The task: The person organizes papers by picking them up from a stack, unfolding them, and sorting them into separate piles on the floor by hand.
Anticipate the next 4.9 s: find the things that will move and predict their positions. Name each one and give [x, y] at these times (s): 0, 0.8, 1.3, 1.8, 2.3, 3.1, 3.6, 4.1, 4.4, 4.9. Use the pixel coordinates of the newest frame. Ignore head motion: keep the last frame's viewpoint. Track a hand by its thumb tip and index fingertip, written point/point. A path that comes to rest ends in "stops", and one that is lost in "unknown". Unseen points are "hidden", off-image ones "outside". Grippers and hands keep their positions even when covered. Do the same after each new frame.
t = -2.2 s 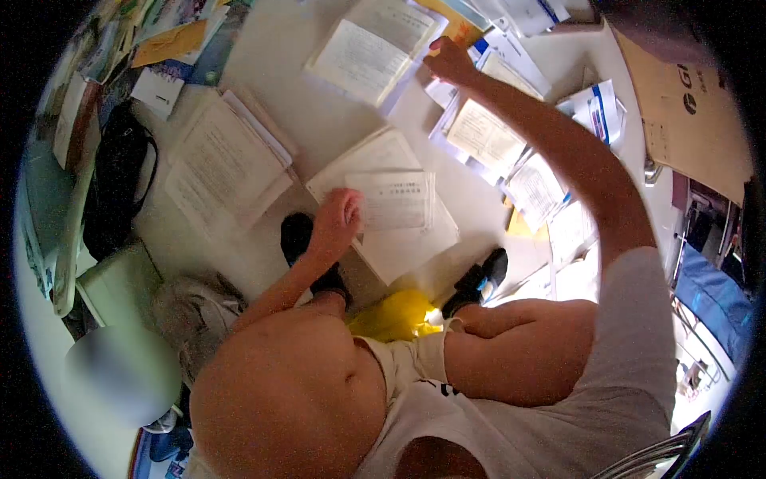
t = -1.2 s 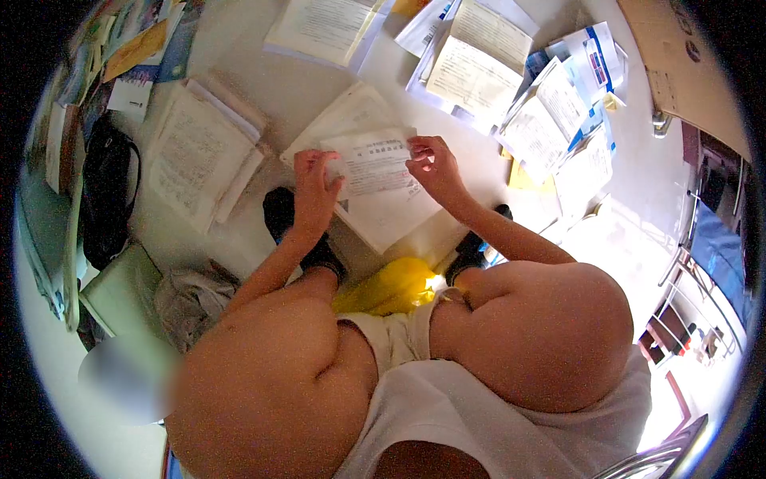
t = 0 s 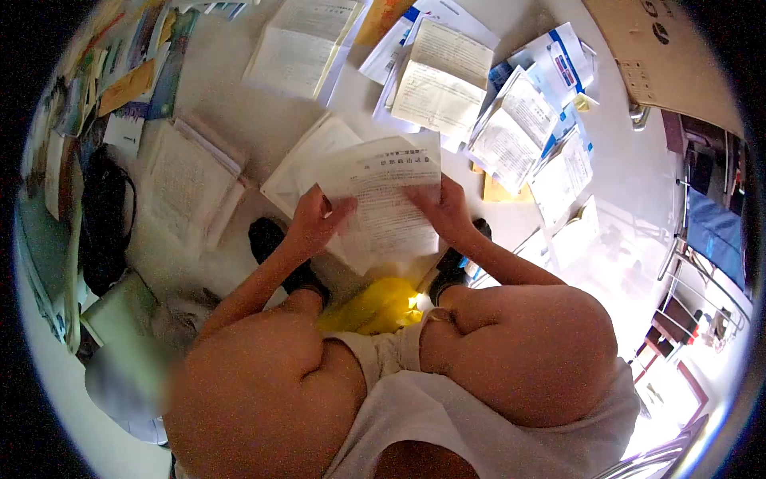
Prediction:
folded printed paper sheet: [383, 195] [451, 80] stops
folded printed paper sheet: hidden [348, 189] [346, 192] [342, 198] [362, 205] [355, 189] [393, 227] [598, 300] [536, 303] [532, 276]
left hand: [353, 204]/[347, 194] [327, 216]/[311, 185] [330, 218]/[315, 189] [322, 218]/[296, 184] [335, 225]/[333, 226] [334, 213]/[336, 214] [337, 224]/[324, 187] [362, 228]/[344, 182] [359, 213]/[340, 168] [349, 218]/[333, 177]
right hand: [407, 190]/[407, 181] [417, 132]/[421, 109] [381, 168]/[380, 151] [389, 213]/[388, 210] [408, 185]/[407, 187] [395, 229]/[388, 201] [425, 225]/[421, 211] [591, 308]/[591, 302] [534, 310]/[534, 305] [525, 294]/[542, 294]

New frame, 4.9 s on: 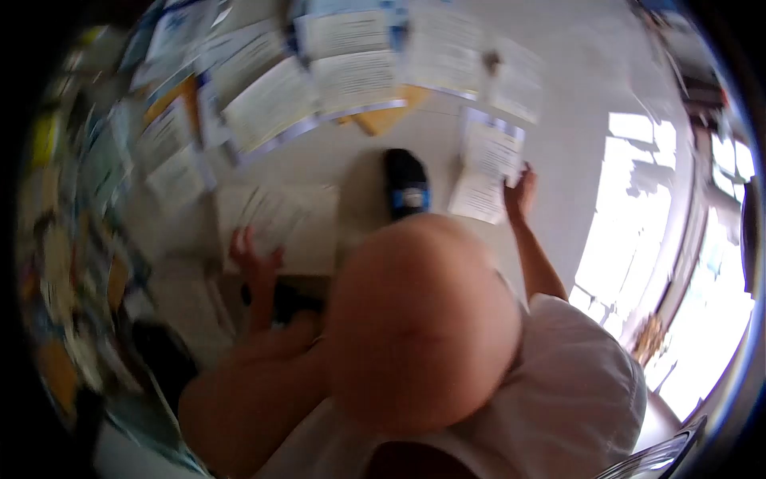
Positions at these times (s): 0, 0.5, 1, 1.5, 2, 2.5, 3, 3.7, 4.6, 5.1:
folded printed paper sheet: [273, 222] [265, 206] [265, 199] [273, 207] [261, 211] [246, 197] [291, 177] [536, 74] [528, 82] [516, 82]
left hand: [277, 243]/[247, 226] [237, 241]/[214, 231] [243, 237]/[221, 229] [268, 246]/[259, 245] [271, 242]/[236, 229] [258, 243]/[240, 235] [286, 230]/[278, 223] [271, 238]/[253, 223] [283, 232]/[261, 213] [281, 231]/[260, 211]
right hand: [507, 176]/[524, 163] [288, 181]/[277, 157] [286, 187]/[278, 172] [288, 190]/[266, 172] [297, 194]/[282, 190] [282, 190]/[282, 176] [342, 147]/[339, 146] [565, 79]/[566, 78] [563, 81]/[560, 81] [547, 80]/[546, 83]

